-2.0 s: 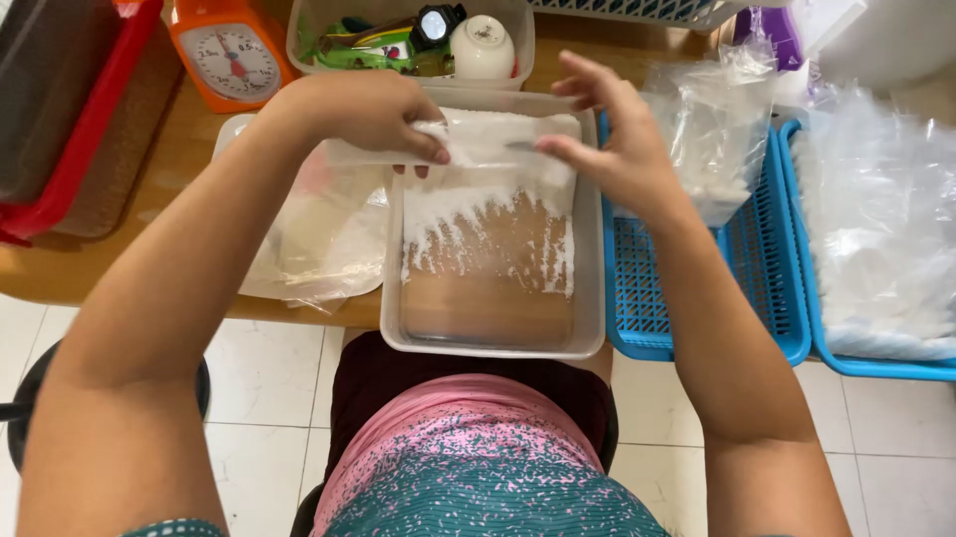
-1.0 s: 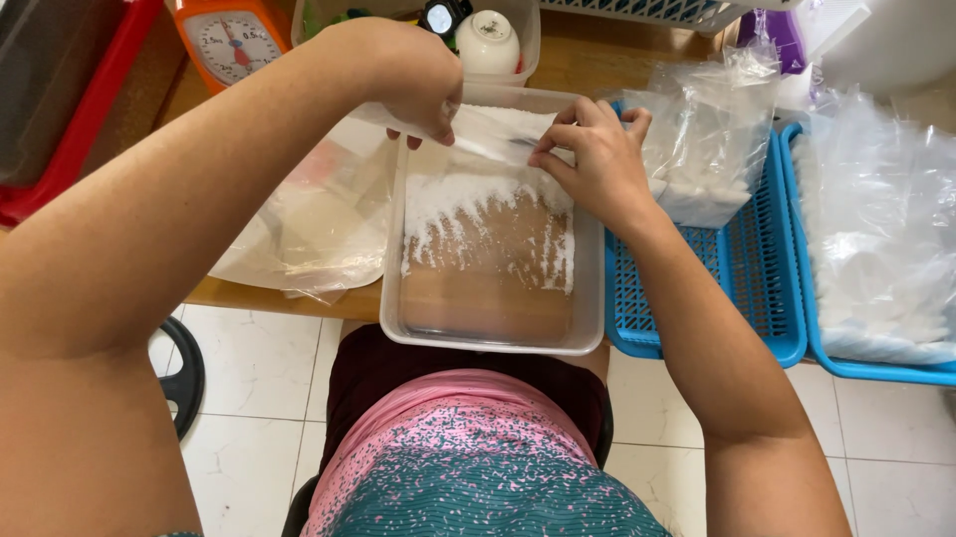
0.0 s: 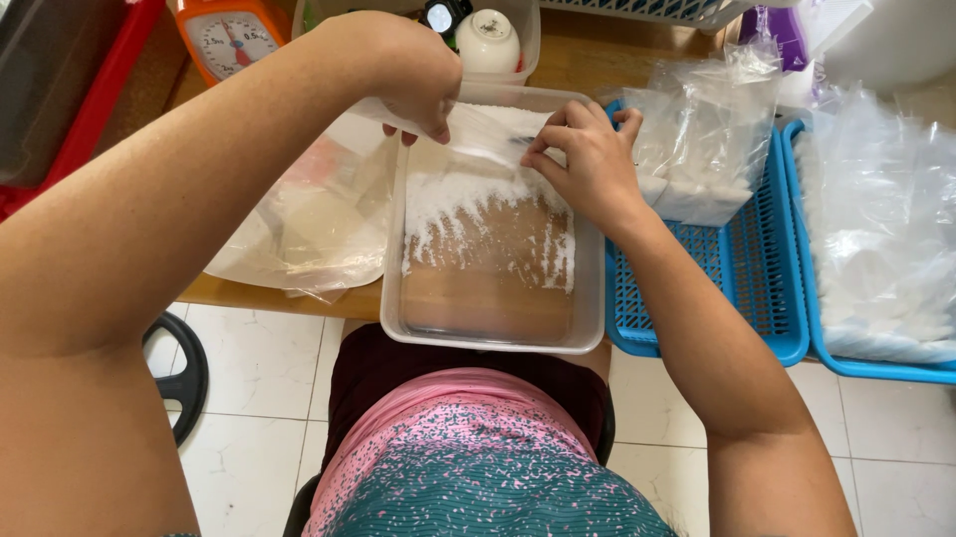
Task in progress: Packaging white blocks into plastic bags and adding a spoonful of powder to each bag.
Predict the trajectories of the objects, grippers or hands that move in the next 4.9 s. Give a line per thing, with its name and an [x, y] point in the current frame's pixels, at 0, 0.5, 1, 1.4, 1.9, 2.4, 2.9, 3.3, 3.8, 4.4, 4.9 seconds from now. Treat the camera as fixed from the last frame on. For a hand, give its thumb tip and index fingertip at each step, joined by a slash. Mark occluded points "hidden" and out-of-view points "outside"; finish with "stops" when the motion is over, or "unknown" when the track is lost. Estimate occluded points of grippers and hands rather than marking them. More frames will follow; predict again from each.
narrow clear plastic bag of white powder: [457, 130] [459, 130] [459, 130] [459, 127] [460, 126] [461, 127] [461, 126] [462, 126] [460, 126] [413, 118] [522, 123]
left hand: [440, 139]/[402, 148] [442, 135]/[403, 151] [432, 129]/[403, 150] [430, 132]/[405, 151] [437, 138]/[405, 145] [437, 138]/[407, 145] [438, 136]/[408, 143] [439, 136]/[407, 140] [438, 140]/[406, 145] [429, 119]/[434, 124] [528, 145]/[527, 53]
right hand: [523, 158]/[533, 162] [524, 159]/[535, 163] [523, 158]/[536, 162] [522, 158]/[537, 161] [523, 158]/[536, 162] [523, 157]/[538, 162] [523, 157]/[537, 162] [524, 156]/[537, 162] [522, 158]/[533, 163] [539, 127]/[534, 113] [504, 177]/[502, 183]

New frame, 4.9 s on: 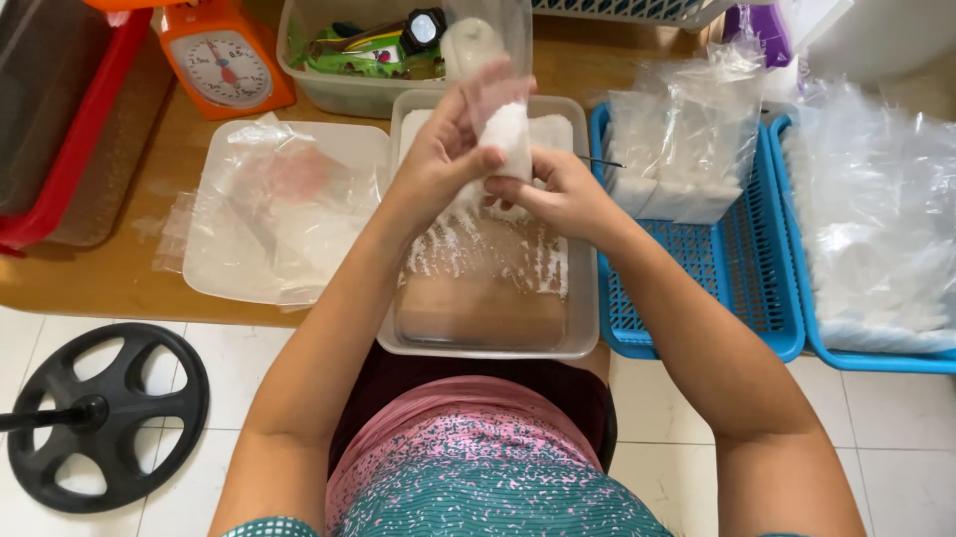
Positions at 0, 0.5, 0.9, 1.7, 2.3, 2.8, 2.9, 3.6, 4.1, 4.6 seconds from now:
narrow clear plastic bag of white powder: [503, 131] [486, 135] [488, 137] [520, 185] [494, 156] [433, 146] [434, 147] [429, 131] stops
left hand: [508, 153]/[504, 62] [515, 149]/[519, 125] [515, 149]/[523, 114] [536, 200]/[548, 198] [504, 169]/[510, 171] [406, 164]/[386, 166] [404, 163]/[380, 157] [403, 147]/[371, 142] stops
right hand: [489, 185]/[488, 191] [477, 203]/[483, 219] [477, 207]/[477, 222] [548, 127]/[521, 101] [644, 65]/[606, 51] [514, 158]/[518, 124] [511, 157]/[523, 153] stops

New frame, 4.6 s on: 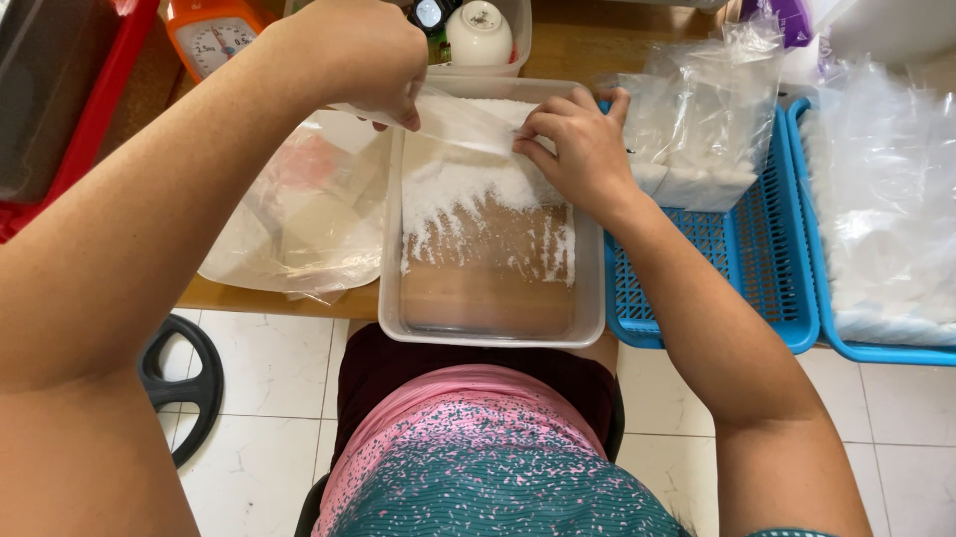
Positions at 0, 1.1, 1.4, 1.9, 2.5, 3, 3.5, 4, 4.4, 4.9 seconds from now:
narrow clear plastic bag of white powder: [433, 115] [437, 113] [435, 113] [437, 112] [441, 109] [446, 107] [447, 106] [428, 94] [384, 98] [509, 117]
left hand: [407, 130]/[377, 127] [404, 124]/[379, 125] [405, 126]/[381, 126] [404, 122]/[381, 123] [407, 117]/[385, 114] [419, 116]/[395, 72] [416, 115]/[399, 80] [403, 113]/[379, 119] [411, 73]/[419, 76] [494, 96]/[527, 48]
right hand: [513, 141]/[527, 144] [519, 138]/[536, 143] [519, 137]/[536, 141] [521, 137]/[538, 141] [522, 136]/[537, 139] [522, 134]/[535, 141] [521, 135]/[534, 142] [516, 137]/[534, 133] [514, 127]/[535, 104] [489, 171]/[497, 196]

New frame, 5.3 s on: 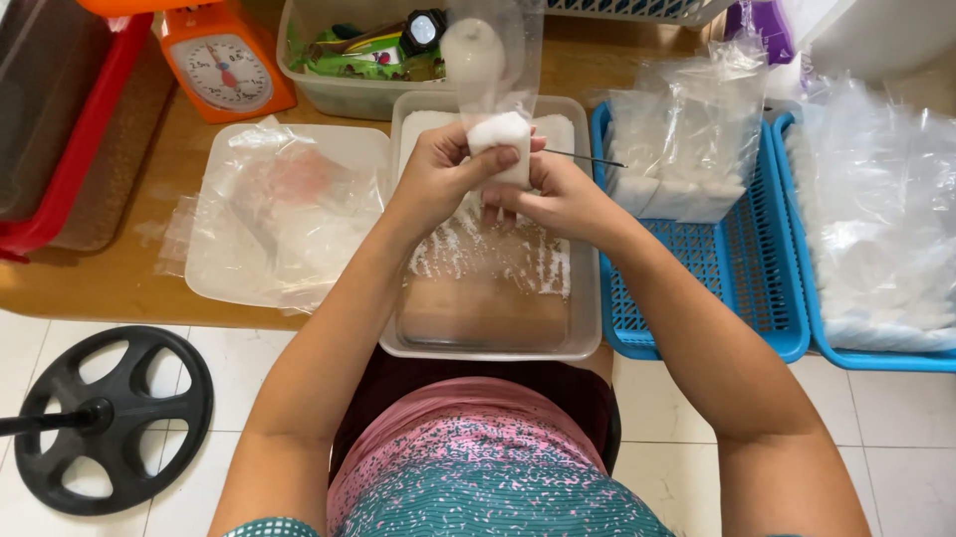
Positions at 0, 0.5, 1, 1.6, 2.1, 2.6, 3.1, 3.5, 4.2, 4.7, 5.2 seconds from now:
narrow clear plastic bag of white powder: [499, 134] [512, 144] [489, 126] [497, 139] [499, 146] [496, 138] [511, 162] [542, 194] [477, 150] [419, 148] [425, 138]
left hand: [519, 150]/[524, 142] [534, 178]/[535, 160] [506, 140]/[527, 116] [509, 136]/[517, 138] [511, 139]/[524, 148] [505, 127]/[513, 146] [522, 160]/[531, 170] [548, 207]/[570, 203] [485, 169]/[487, 188] [391, 165]/[361, 172] [382, 148]/[348, 156]
right hand: [482, 196]/[483, 210] [497, 199]/[496, 216] [492, 176]/[495, 210] [495, 173]/[488, 205] [497, 166]/[490, 209] [475, 200]/[480, 214] [539, 131]/[501, 123] [610, 73]/[560, 70] [643, 61]/[594, 40] [516, 164]/[514, 94] [514, 167]/[536, 172]

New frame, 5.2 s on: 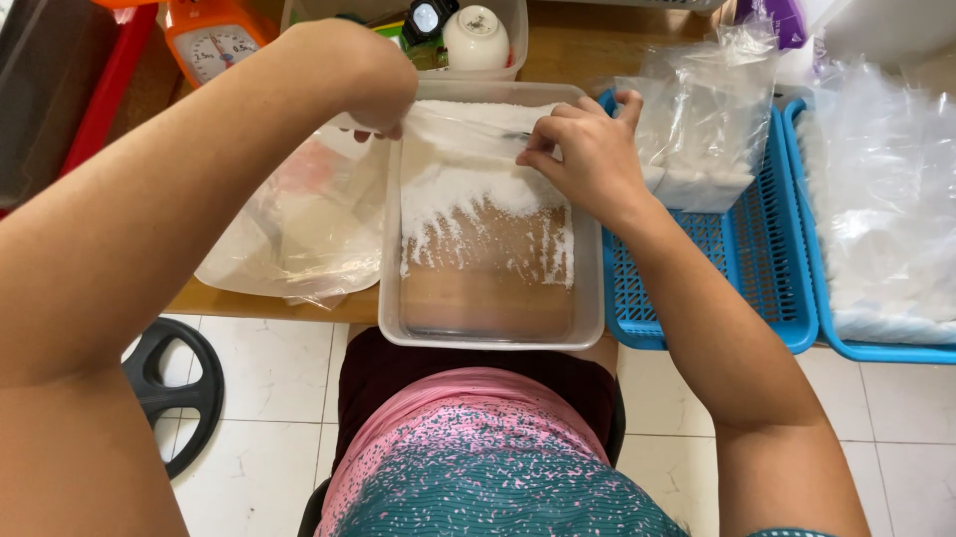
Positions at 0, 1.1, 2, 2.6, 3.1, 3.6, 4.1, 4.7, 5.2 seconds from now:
narrow clear plastic bag of white powder: [430, 127] [445, 111] [445, 106] [445, 107] [423, 97] [422, 107] [501, 126] [495, 145] [506, 142]
left hand: [387, 137]/[353, 145] [385, 112]/[381, 110] [393, 115]/[376, 116] [406, 119]/[381, 126] [391, 118]/[356, 130] [455, 85]/[462, 114] [496, 79]/[538, 61] [475, 82]/[525, 89] [499, 111]/[531, 91]
right hand: [520, 155]/[542, 161] [515, 145]/[531, 145] [515, 141]/[540, 139] [506, 142]/[536, 139] [522, 145]/[539, 116] [503, 150]/[517, 128] [491, 172]/[493, 201] [500, 161]/[498, 211] [503, 193]/[498, 189]

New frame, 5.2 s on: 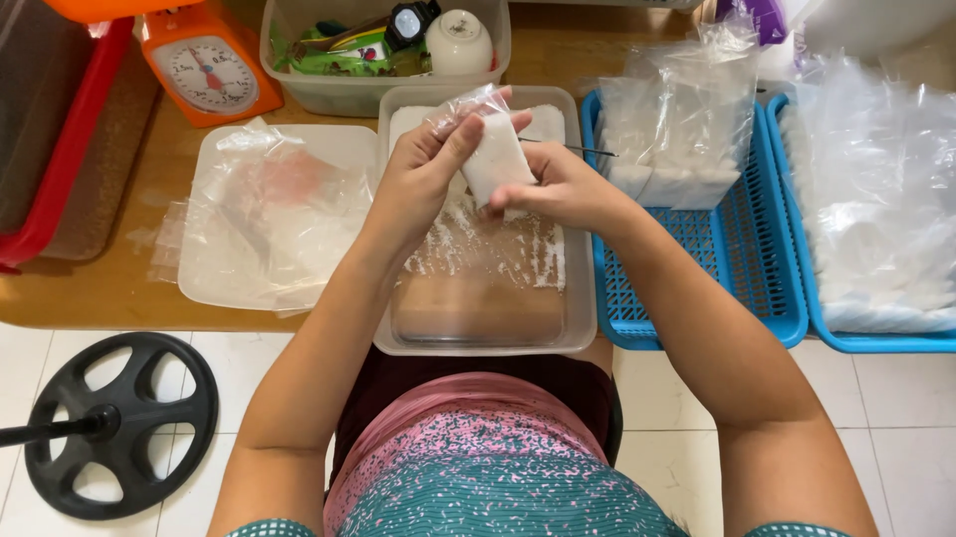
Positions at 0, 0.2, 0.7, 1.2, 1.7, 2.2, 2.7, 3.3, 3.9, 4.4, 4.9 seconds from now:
narrow clear plastic bag of white powder: [490, 149] [489, 145] [480, 144] [483, 137] [485, 138] [486, 139] [482, 136] [482, 143] [480, 141] [494, 151] [525, 217]
left hand: [481, 119]/[512, 98] [476, 126]/[506, 93] [498, 157]/[500, 103] [493, 151]/[499, 127] [490, 153]/[500, 132] [481, 149]/[495, 143] [500, 152]/[501, 130] [496, 148]/[501, 139] [500, 152]/[507, 135] [509, 176]/[520, 164] [529, 238]/[545, 228]
right hand: [489, 200]/[485, 195] [482, 198]/[485, 205] [475, 199]/[470, 195] [485, 171]/[471, 192] [494, 156]/[480, 181] [478, 194]/[474, 188] [478, 185]/[478, 179] [476, 195]/[471, 201] [485, 166]/[476, 203] [546, 150]/[502, 173] [579, 65]/[541, 55]

